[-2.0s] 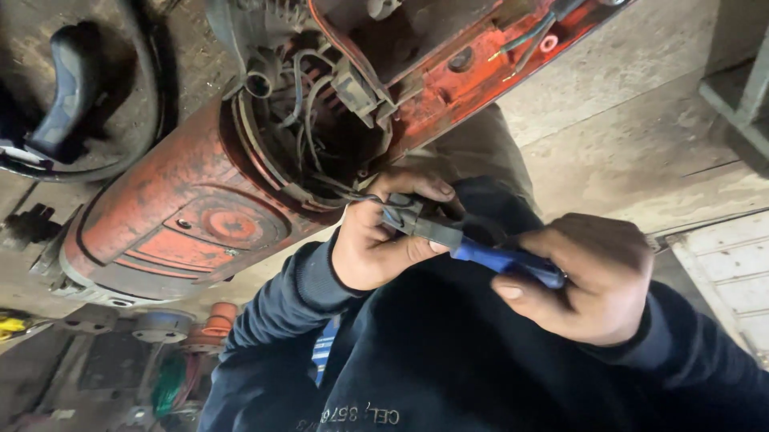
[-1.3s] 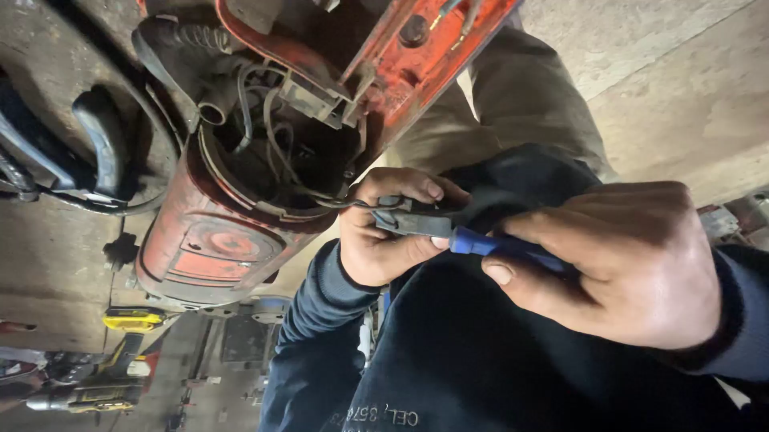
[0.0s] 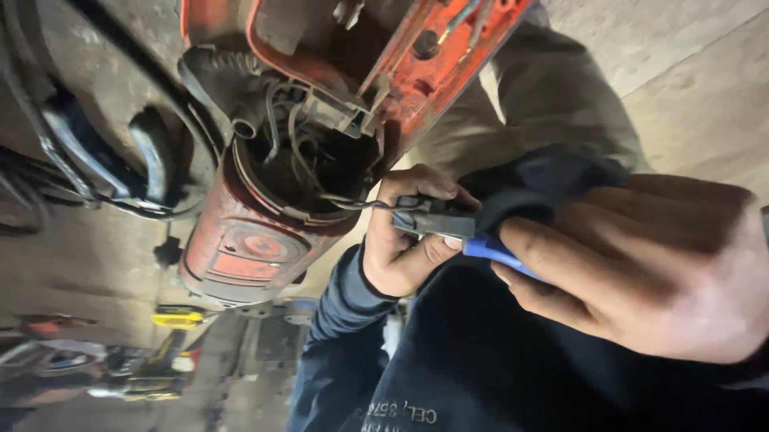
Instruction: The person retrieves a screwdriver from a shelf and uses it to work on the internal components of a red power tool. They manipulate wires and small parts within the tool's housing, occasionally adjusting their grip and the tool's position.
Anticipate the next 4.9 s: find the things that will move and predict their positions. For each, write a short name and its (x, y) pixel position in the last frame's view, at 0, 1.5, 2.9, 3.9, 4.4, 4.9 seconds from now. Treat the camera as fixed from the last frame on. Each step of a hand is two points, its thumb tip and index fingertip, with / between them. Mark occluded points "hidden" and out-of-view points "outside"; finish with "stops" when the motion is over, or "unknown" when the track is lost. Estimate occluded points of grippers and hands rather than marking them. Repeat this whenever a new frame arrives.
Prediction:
blue-handled screwdriver: (487, 248) (469, 242) (465, 228) (477, 224) (490, 223) (489, 229)
black and grey trigger switch: (431, 218) (422, 220) (422, 212) (428, 209) (419, 207) (414, 210)
left hand: (465, 243)/(440, 194) (447, 239)/(419, 192) (451, 222)/(420, 187) (458, 227)/(425, 184) (453, 225)/(420, 179) (447, 225)/(415, 180)
right hand: (514, 274)/(509, 229) (487, 262)/(497, 230) (498, 225)/(498, 236) (491, 252)/(496, 228) (511, 235)/(519, 174) (515, 268)/(483, 237)

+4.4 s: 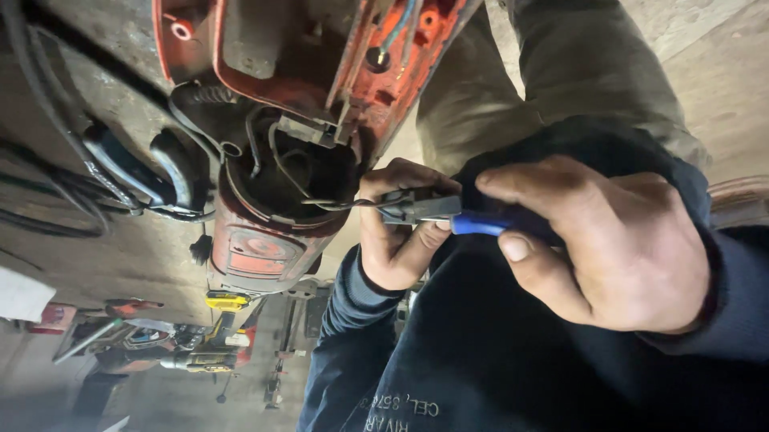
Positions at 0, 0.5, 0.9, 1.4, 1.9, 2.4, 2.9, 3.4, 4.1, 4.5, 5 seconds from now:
blue-handled screwdriver: (478, 224) (479, 230) (462, 239) (492, 235) (468, 228) (461, 239) (462, 246) stops
left hand: (454, 223)/(419, 179) (448, 223)/(414, 181) (449, 222)/(421, 178) (452, 224)/(420, 183) (449, 220)/(416, 182) (449, 233)/(415, 187) (445, 243)/(415, 190) stops
right hand: (503, 235)/(503, 176) (511, 266)/(466, 241) (509, 298)/(495, 268) (521, 280)/(513, 220) (510, 272)/(486, 212) (523, 294)/(481, 263) (498, 280)/(497, 246) (485, 266)/(485, 243) (493, 269)/(486, 244) (488, 267)/(480, 244) (490, 267)/(485, 250)

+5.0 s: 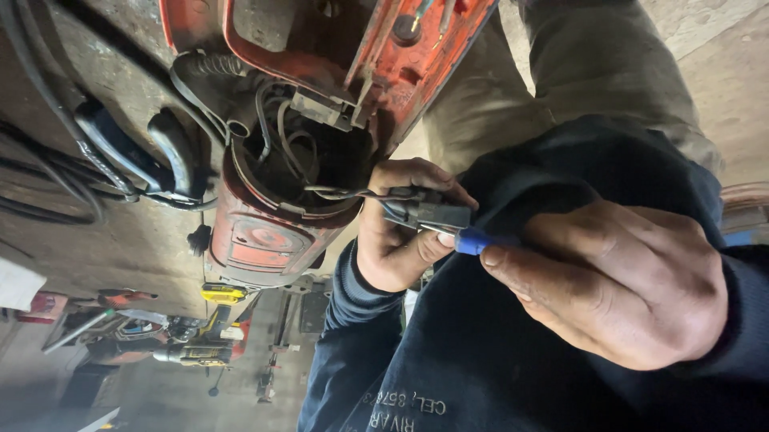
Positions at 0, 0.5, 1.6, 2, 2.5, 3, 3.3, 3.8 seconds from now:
blue-handled screwdriver: (472, 242) (467, 235) (483, 241) (463, 229) (468, 224) (481, 236) (560, 241) (556, 237)
black and grey trigger switch: (427, 210) (425, 207) (429, 206) (426, 201) (427, 197) (438, 200) (424, 243) (465, 208)
left hand: (460, 241)/(435, 183) (461, 234)/(430, 182) (460, 232)/(427, 182) (459, 229)/(425, 178) (460, 222)/(421, 172) (467, 222)/(440, 175) (435, 242)/(437, 211) (491, 202)/(486, 158)
right hand: (505, 267)/(503, 250) (501, 263)/(488, 232) (522, 253)/(484, 255) (512, 246)/(487, 228) (521, 246)/(479, 234) (530, 256)/(499, 258) (578, 270)/(581, 211) (575, 268)/(568, 204)

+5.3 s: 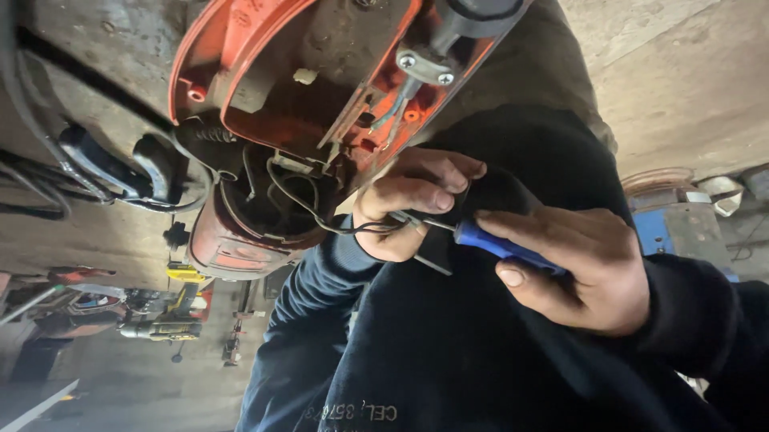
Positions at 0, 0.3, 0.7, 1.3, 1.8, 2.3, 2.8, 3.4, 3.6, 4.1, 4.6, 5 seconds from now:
blue-handled screwdriver: (490, 242) (486, 238) (463, 231) (459, 226) (480, 228) (475, 215) (468, 212) (469, 212) (453, 216) (448, 222) (479, 223) (452, 223)
black and grey trigger switch: (435, 228) (436, 223) (432, 224) (430, 221) (434, 220) (431, 217) (429, 214) (430, 216) (427, 219) (423, 222) (430, 213) (424, 218)
left hand: (443, 212)/(440, 200) (444, 200)/(440, 189) (446, 209)/(435, 190) (441, 198)/(435, 188) (433, 200)/(434, 182) (423, 193)/(439, 174) (424, 186)/(434, 172) (420, 194)/(430, 173) (419, 194)/(431, 176) (425, 188)/(435, 178) (423, 190)/(437, 176) (439, 210)/(432, 180)
right hand: (500, 266)/(488, 213) (490, 261)/(485, 212) (492, 242)/(475, 219) (496, 232)/(468, 222) (491, 253)/(477, 203) (481, 240)/(477, 202) (487, 224)/(461, 208) (466, 234)/(466, 202) (459, 236)/(461, 207) (457, 225)/(454, 201) (463, 203)/(468, 209) (463, 229)/(459, 209)

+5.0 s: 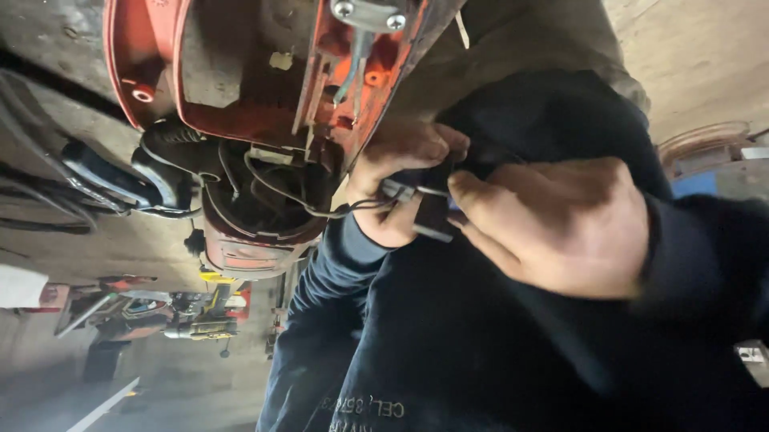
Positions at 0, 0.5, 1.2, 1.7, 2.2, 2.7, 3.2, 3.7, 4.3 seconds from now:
blue-handled screwdriver: (455, 204) (522, 224) (617, 152) (527, 225) (492, 240) (471, 237) (451, 233) (488, 221) (472, 248)
black and grey trigger switch: (427, 202) (398, 219) (370, 291) (365, 243) (375, 231) (397, 231) (413, 220) (414, 232) (397, 216)
left hand: (444, 190)/(432, 158) (426, 227)/(409, 179) (361, 296)/(402, 253) (377, 276)/(392, 206) (392, 252)/(398, 189) (412, 219)/(413, 183) (435, 210)/(426, 173) (461, 240)/(450, 189) (420, 242)/(419, 176)
right hand: (469, 209)/(462, 187) (525, 250)/(510, 204) (604, 186)/(606, 144) (523, 237)/(525, 183) (491, 256)/(499, 209) (478, 253)/(470, 214) (487, 242)/(465, 220) (505, 241)/(483, 205) (498, 261)/(491, 230)

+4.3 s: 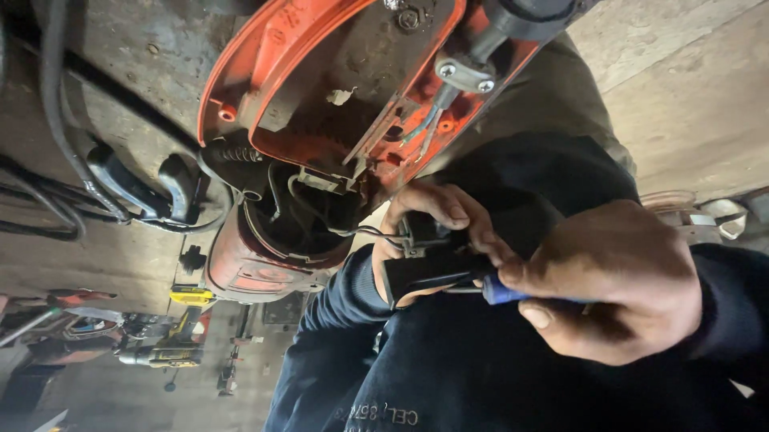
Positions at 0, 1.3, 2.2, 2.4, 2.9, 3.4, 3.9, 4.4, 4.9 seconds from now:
blue-handled screwdriver: (502, 290) (439, 304) (447, 283) (439, 289) (521, 280) (539, 267) (555, 259) (532, 240) (519, 235)
black and grey trigger switch: (430, 256) (414, 267) (410, 256) (413, 252) (418, 262) (438, 258) (447, 257) stops
left hand: (452, 282)/(452, 221) (425, 273)/(428, 234) (399, 266)/(428, 230) (409, 264)/(431, 220) (410, 257)/(448, 228) (431, 253)/(465, 210) (434, 253)/(463, 201) (454, 281)/(451, 194) (448, 278)/(450, 218)
right hand: (525, 304)/(523, 276) (461, 301)/(465, 304) (465, 284)/(457, 278) (463, 296)/(453, 291) (517, 292)/(521, 265) (540, 288)/(530, 247) (566, 274)/(560, 233) (539, 269)/(524, 226) (519, 258)/(517, 239)

